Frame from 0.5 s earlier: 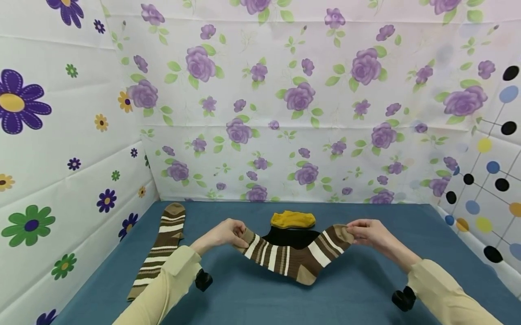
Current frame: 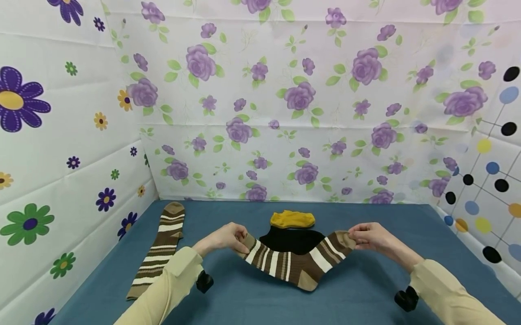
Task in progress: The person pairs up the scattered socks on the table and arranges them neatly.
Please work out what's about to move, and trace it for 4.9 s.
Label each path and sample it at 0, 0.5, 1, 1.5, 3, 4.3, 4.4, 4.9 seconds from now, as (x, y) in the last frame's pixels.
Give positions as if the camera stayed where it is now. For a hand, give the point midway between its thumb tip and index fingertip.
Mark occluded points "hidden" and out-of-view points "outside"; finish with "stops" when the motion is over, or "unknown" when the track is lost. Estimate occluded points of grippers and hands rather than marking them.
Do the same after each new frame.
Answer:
left hand: (244, 244) (243, 249) (244, 252) (244, 253) (234, 242) (203, 235) (200, 235) (184, 237)
right hand: (343, 231) (343, 236) (346, 242) (347, 247) (349, 241) (307, 227) (304, 226) (286, 224)

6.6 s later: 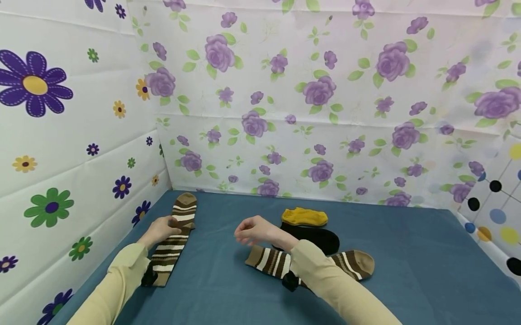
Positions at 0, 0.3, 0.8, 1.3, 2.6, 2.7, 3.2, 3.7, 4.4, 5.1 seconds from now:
brown and white striped sock: (178, 237) (181, 237) (182, 236) (194, 235) (201, 235) (202, 235) (200, 235) (207, 240) (211, 240) (212, 240)
left hand: (178, 225) (179, 225) (182, 227) (194, 230) (180, 243) (179, 245) (178, 247) (182, 245) (170, 249) (167, 254)
right hand: (234, 234) (227, 238) (222, 242) (218, 244) (214, 241) (214, 242) (213, 243) (216, 252) (236, 219) (238, 213)

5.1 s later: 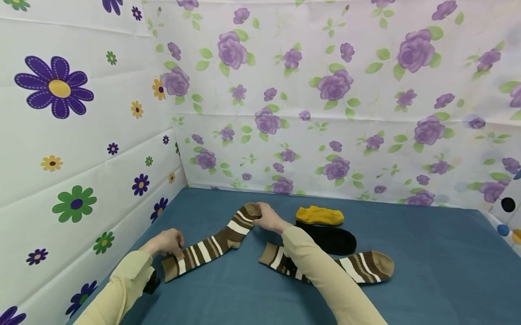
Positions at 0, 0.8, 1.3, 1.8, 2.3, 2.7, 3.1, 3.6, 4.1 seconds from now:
left hand: (183, 250) (183, 250) (183, 251) (185, 247) (179, 249) (175, 251) (175, 248) (180, 232) (183, 221)
right hand: (251, 211) (254, 210) (255, 218) (259, 225) (263, 220) (258, 213) (266, 213) (264, 212) (268, 208)

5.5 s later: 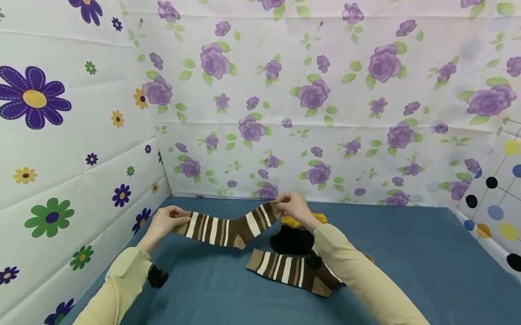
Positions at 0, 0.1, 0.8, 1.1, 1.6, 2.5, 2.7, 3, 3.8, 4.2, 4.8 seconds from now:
brown and white striped sock: (234, 232) (236, 232) (249, 228) (256, 228) (266, 227) (280, 229) (283, 229) (287, 231) (300, 240) (305, 244) (311, 255)
left hand: (187, 215) (189, 214) (200, 211) (207, 211) (217, 208) (230, 209) (233, 209) (237, 211) (248, 219) (252, 223) (257, 234)
right hand: (273, 204) (275, 204) (289, 202) (297, 203) (308, 202) (323, 205) (326, 205) (331, 208) (344, 216) (350, 220) (357, 231)

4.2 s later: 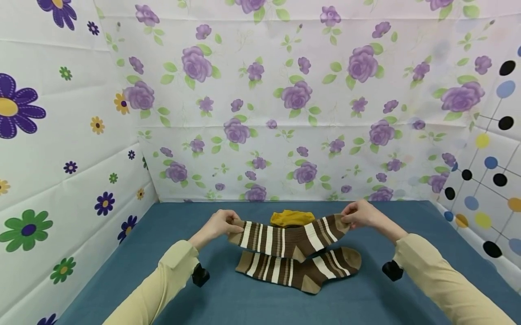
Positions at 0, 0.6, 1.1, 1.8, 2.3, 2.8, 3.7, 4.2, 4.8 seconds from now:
brown and white striped sock: (292, 243) (298, 253) (301, 263) (304, 268) stops
left hand: (240, 225) (245, 235) (249, 244) (251, 249) (250, 252) (247, 252) (245, 249) (244, 250) (251, 246)
right hand: (335, 217) (343, 228) (347, 234) (348, 240) (348, 243) (347, 246) (344, 248) (344, 250) (342, 241)

